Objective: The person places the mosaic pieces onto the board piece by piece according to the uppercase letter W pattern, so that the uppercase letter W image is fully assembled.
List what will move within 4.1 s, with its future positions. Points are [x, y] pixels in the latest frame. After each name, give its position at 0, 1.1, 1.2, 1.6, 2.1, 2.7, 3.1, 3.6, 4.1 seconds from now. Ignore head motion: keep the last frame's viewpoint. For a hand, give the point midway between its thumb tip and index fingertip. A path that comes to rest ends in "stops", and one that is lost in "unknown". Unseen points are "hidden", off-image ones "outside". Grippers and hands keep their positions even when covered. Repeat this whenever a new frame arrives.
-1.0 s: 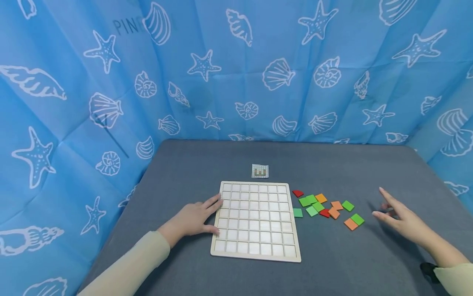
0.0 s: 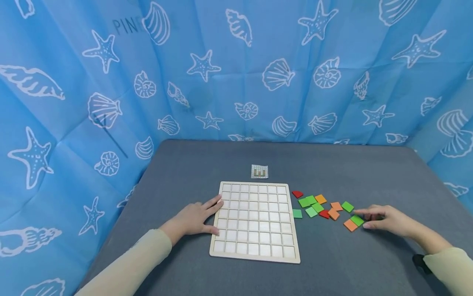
green square tile: [357, 220] [356, 220] [357, 220] [360, 219] [360, 215] [346, 200] [336, 196] [324, 195] [314, 194]
right hand: [361, 219] [358, 219] [360, 219] [364, 221] [365, 214] [351, 200] [342, 195] [330, 193] [318, 191]

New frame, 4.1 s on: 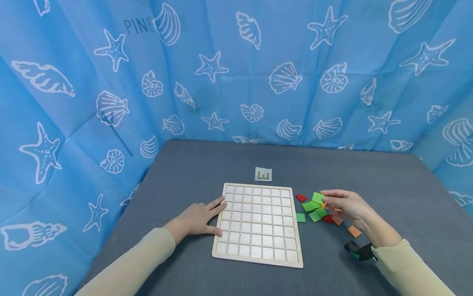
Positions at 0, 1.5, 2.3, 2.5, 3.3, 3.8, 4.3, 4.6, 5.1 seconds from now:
green square tile: [319, 198] [296, 201] [283, 208] [281, 210] stops
right hand: [323, 196] [300, 200] [289, 207] [287, 207] [284, 210] [298, 199] [325, 190] [333, 195] [329, 203]

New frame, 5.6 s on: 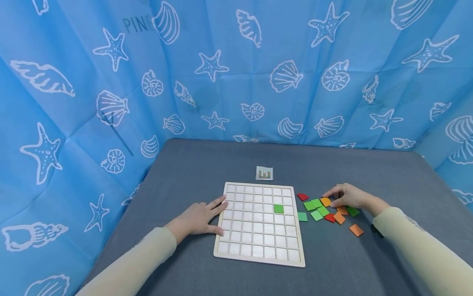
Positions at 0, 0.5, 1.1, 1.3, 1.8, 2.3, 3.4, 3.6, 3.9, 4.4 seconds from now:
orange square tile: [326, 201] [329, 201] [329, 196] [326, 193] [318, 195] [308, 201] [293, 212] [290, 213] [289, 214] [283, 217]
right hand: [330, 203] [333, 203] [333, 196] [329, 193] [319, 192] [311, 200] [298, 211] [296, 212] [294, 213] [289, 215]

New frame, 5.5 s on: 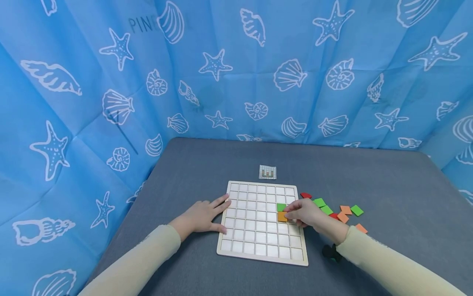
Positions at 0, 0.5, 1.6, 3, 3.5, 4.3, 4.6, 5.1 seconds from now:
green square tile: [319, 202] [319, 202] [319, 202] [320, 202] [323, 202] [324, 192] [324, 189] [317, 197]
right hand: [288, 216] [288, 215] [327, 198] [325, 204] [328, 203] [329, 190] [328, 190] [323, 197]

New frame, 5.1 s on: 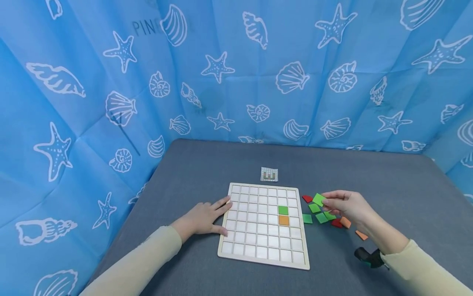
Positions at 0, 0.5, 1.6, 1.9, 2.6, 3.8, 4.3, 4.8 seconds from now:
green square tile: [319, 200] [311, 205] [296, 219] [292, 222] [286, 230] stops
right hand: [324, 200] [317, 204] [303, 217] [299, 221] [293, 228] [292, 227] [296, 225] [319, 219]

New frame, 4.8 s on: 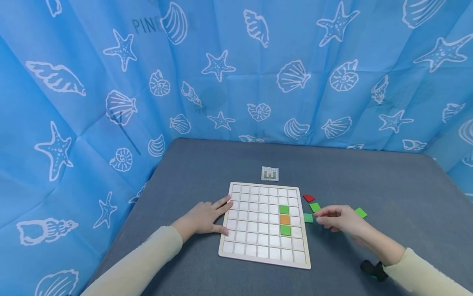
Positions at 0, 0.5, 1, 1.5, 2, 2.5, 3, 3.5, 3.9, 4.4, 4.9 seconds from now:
red tile: [309, 197] [309, 197] [309, 197] [309, 197] [309, 197] [309, 197] [310, 197] [314, 194] [311, 200] [308, 208] [301, 220]
right hand: [321, 218] [347, 216] [345, 219] [329, 203] [311, 198] [312, 197] [313, 198] [317, 193] [315, 199] [312, 208] [307, 221]

